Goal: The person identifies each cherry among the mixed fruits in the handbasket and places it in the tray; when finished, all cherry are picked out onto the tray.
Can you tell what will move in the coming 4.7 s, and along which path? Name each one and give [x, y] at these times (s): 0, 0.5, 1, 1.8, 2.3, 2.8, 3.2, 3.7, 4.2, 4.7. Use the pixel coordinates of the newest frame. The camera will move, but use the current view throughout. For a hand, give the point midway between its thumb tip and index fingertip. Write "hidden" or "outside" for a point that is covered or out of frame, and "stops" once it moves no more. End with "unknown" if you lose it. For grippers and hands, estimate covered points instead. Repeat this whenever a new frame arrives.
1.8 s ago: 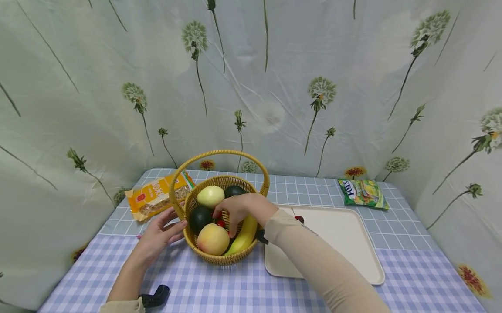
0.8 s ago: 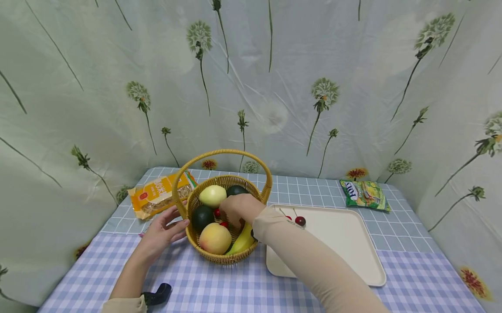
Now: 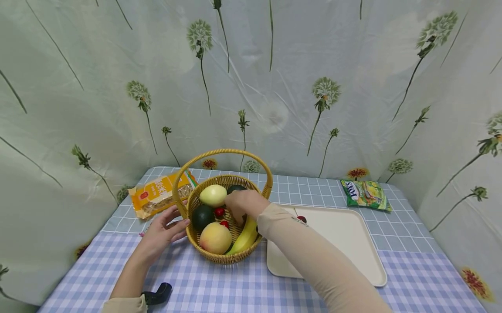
red cherry: hidden hidden hidden [243, 206] [255, 207] [277, 207] [299, 207] [316, 216] [315, 219] [314, 221]
red cherry: [224, 225] [229, 221] [234, 220] [235, 226] stops
right hand: [238, 222] [237, 219] [238, 214] [239, 211] [252, 214] [273, 214] [297, 212] [312, 218] stops

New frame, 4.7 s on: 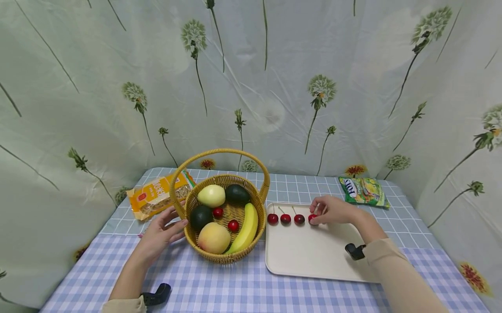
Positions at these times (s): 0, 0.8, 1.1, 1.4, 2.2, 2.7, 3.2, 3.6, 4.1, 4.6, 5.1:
right hand: [310, 220] [304, 210] [292, 214] [280, 217] [245, 217] [231, 218] [224, 220] [225, 224] [228, 229] [230, 233] [228, 234]

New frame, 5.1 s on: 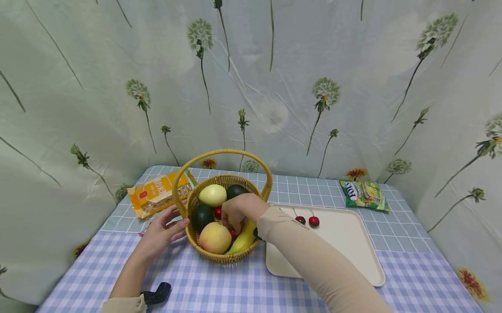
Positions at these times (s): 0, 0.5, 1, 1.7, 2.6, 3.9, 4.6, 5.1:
red cherry: [232, 233] [233, 232] [234, 228] [237, 221] [260, 206] [328, 217] [329, 222] [330, 222]
right hand: [230, 234] [228, 233] [228, 234] [234, 224] [256, 211] [324, 218] [326, 223] [329, 224]

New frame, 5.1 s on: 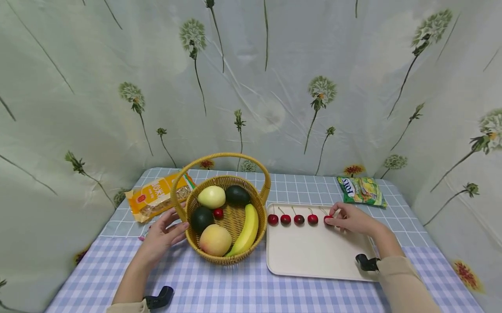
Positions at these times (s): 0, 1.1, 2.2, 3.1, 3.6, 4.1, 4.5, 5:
right hand: [327, 222] [279, 206] [220, 209] [207, 215] [210, 218] [214, 218] [219, 221] [219, 218]

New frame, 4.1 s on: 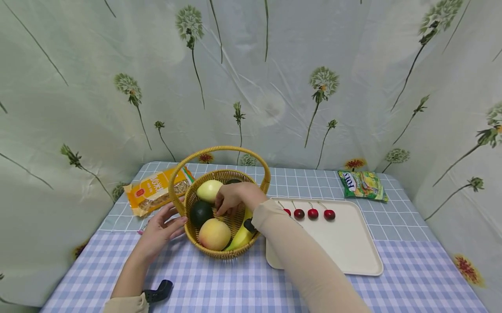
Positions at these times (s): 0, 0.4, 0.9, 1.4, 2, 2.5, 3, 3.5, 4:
red cherry: hidden hidden [221, 213] [221, 214] [221, 211] [226, 205] [242, 208] [277, 206] [329, 211]
right hand: [213, 213] [218, 216] [218, 213] [217, 217] [218, 215] [223, 209] [238, 213] [275, 212] [325, 215]

